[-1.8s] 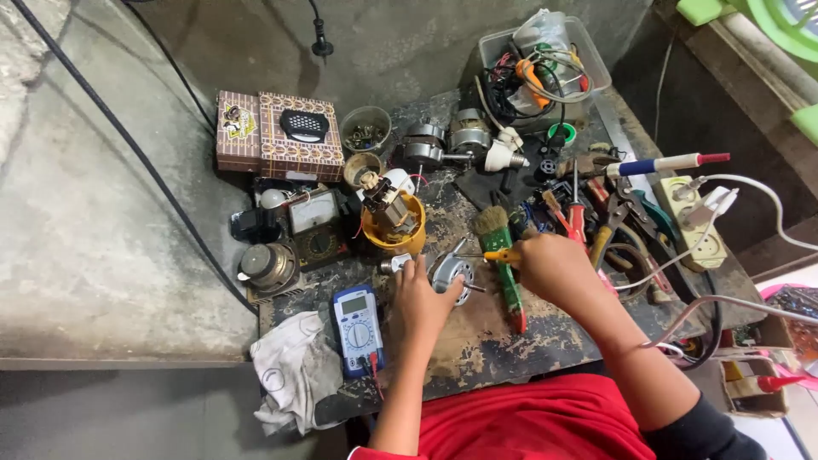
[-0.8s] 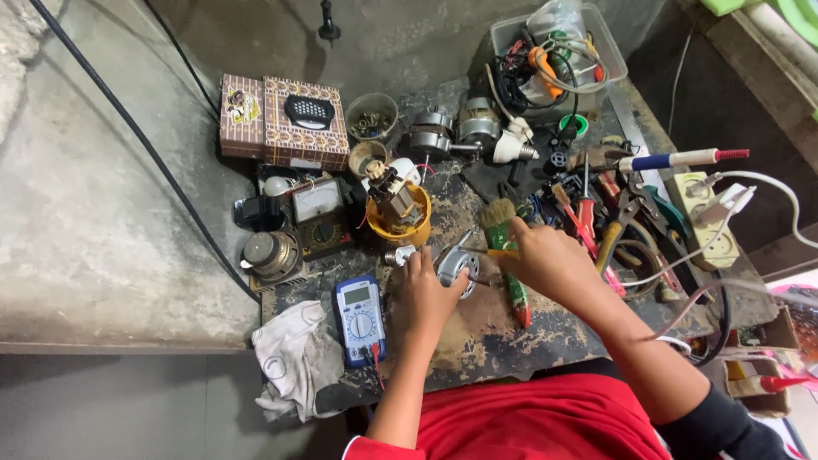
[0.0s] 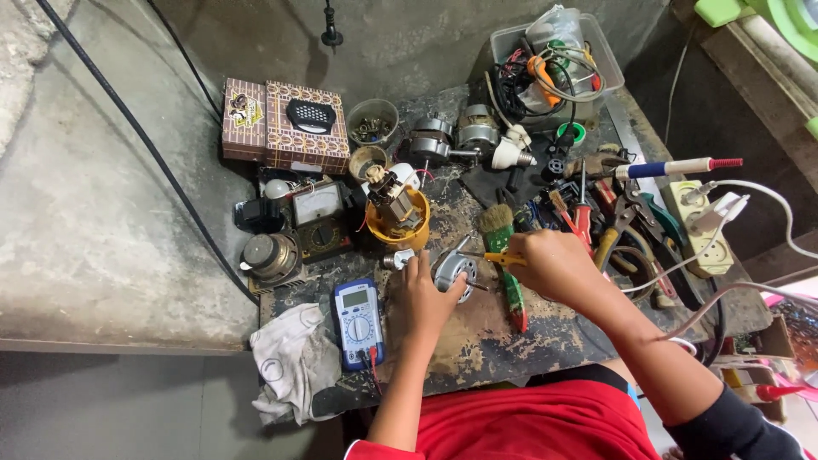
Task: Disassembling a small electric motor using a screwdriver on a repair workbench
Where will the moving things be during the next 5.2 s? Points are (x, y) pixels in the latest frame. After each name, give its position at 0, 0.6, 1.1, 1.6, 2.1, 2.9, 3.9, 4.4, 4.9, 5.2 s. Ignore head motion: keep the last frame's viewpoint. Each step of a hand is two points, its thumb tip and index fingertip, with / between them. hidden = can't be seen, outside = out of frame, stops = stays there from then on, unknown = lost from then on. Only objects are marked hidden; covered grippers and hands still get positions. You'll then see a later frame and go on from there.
yellow-handled screwdriver: (504, 258) (497, 261) (494, 251) (496, 254) (493, 254) (499, 262) (510, 260) (502, 274) (506, 279) (510, 277)
left hand: (463, 279)/(429, 253) (465, 276)/(429, 248) (467, 274)/(431, 245) (465, 275)/(427, 245) (460, 273)/(424, 247) (464, 282)/(428, 253) (467, 290)/(431, 262) stops
right hand: (515, 270)/(517, 261) (510, 269)/(515, 266) (508, 259)/(513, 259) (513, 264)/(517, 264) (511, 257)/(520, 267) (513, 278)/(518, 269) (524, 275)/(524, 244) (517, 279)/(512, 283) (525, 289)/(524, 290) (524, 293)/(523, 282)

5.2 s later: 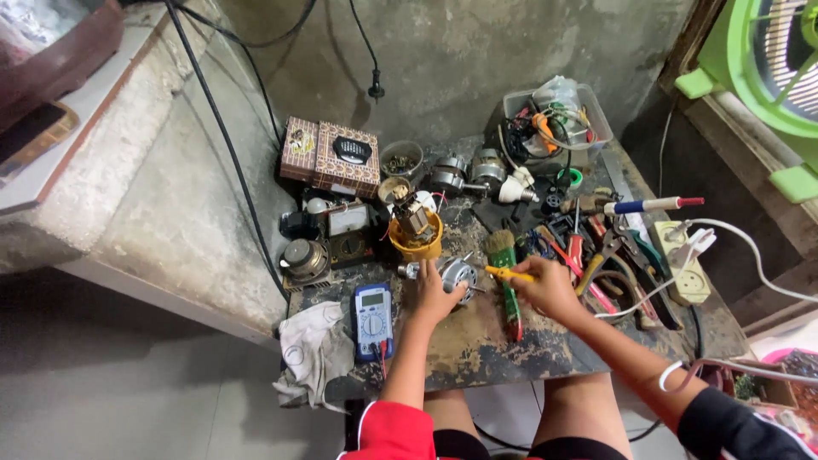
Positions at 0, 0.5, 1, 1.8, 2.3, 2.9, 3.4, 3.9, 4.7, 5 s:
right hand: (512, 286)/(513, 279) (512, 296)/(515, 294) (501, 291)/(508, 289) (507, 314)/(515, 303) (503, 285)/(505, 300) (501, 300)/(499, 287) (514, 295)/(503, 282) (512, 299)/(510, 281) (507, 294)/(509, 279) (516, 293)/(512, 272)

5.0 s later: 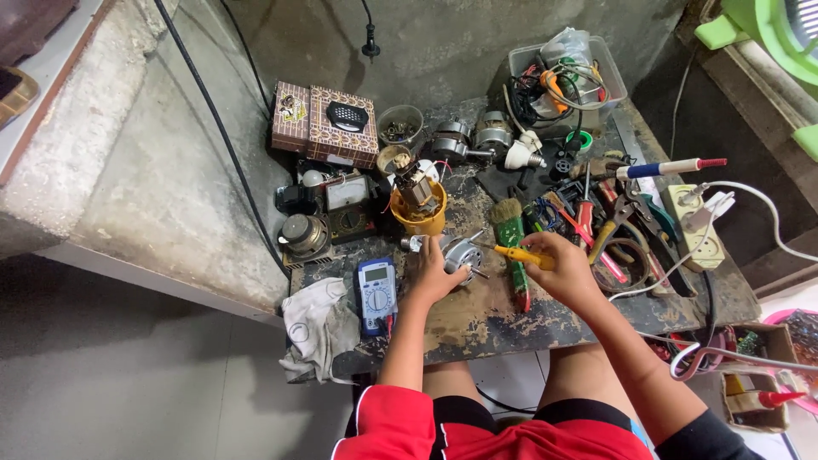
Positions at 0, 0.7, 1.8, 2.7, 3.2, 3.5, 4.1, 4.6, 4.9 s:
yellow-handled screwdriver: (513, 253) (516, 250) (517, 246) (515, 245) (514, 255) (517, 254) (515, 324) (514, 269) (508, 263)
left hand: (467, 273)/(445, 241) (468, 273)/(445, 241) (468, 279)/(429, 257) (461, 282)/(430, 248) stops
right hand: (527, 267)/(523, 245) (534, 268)/(534, 244) (533, 267)/(539, 240) (540, 249)/(538, 227) (534, 250)/(528, 253) (537, 275)/(533, 245) (505, 315)/(531, 289) (521, 287)/(525, 275) (522, 277)/(518, 265)

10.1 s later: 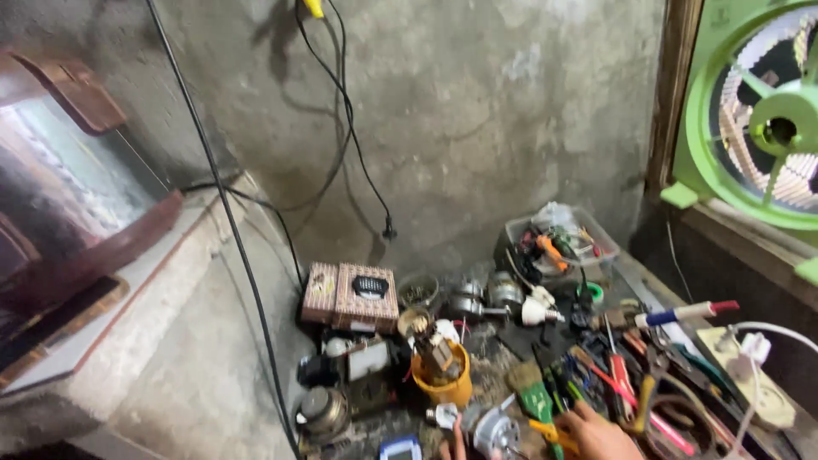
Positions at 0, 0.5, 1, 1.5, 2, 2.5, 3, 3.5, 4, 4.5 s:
yellow-handled screwdriver: (546, 431) (544, 428) (545, 426) (542, 426) (545, 422) (552, 429) (537, 383) (511, 370) (517, 368) (521, 374)
left hand: (493, 436)/(459, 418) (495, 449)/(458, 414) (493, 452)/(456, 413) (493, 449)/(456, 412) (492, 449)/(456, 411) (500, 457)/(458, 415) stops
right hand: (558, 449)/(555, 423) (552, 443)/(564, 431) (568, 437)/(556, 417) (564, 444)/(557, 423) (563, 441)/(551, 405) (564, 447)/(565, 429) (523, 417)/(538, 407) (499, 412)/(513, 402) (495, 412)/(519, 400) (506, 405)/(522, 407)

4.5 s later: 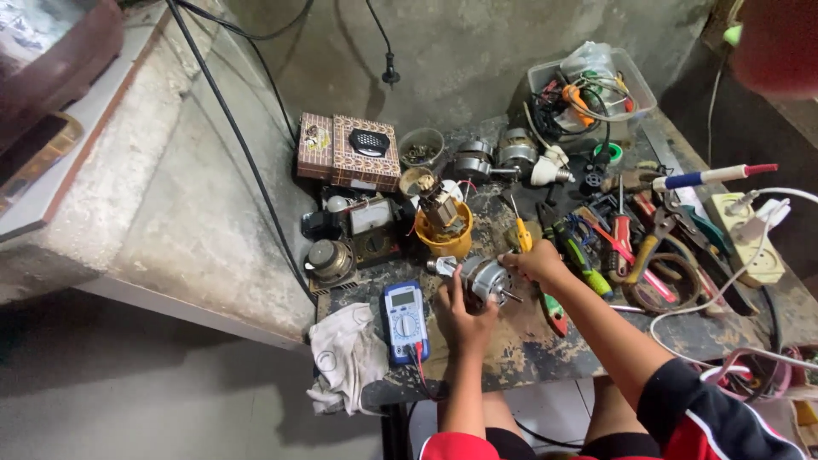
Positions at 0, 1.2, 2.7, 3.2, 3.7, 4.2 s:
small silver electric motor: (486, 279) (486, 283) (488, 282) (488, 282) (492, 286) (501, 298)
yellow-handled screwdriver: (523, 234) (521, 234) (523, 233) (548, 237) (563, 301) (534, 317)
left hand: (495, 304)/(460, 268) (489, 303)/(457, 272) (496, 305)/(460, 270) (497, 307)/(461, 271) (499, 310)/(462, 276) (491, 282)/(467, 252)
right hand: (503, 261)/(519, 263) (503, 266)/(511, 260) (523, 253)/(517, 256) (526, 271)/(542, 268) (543, 330)/(555, 329) (536, 341)/(545, 334)

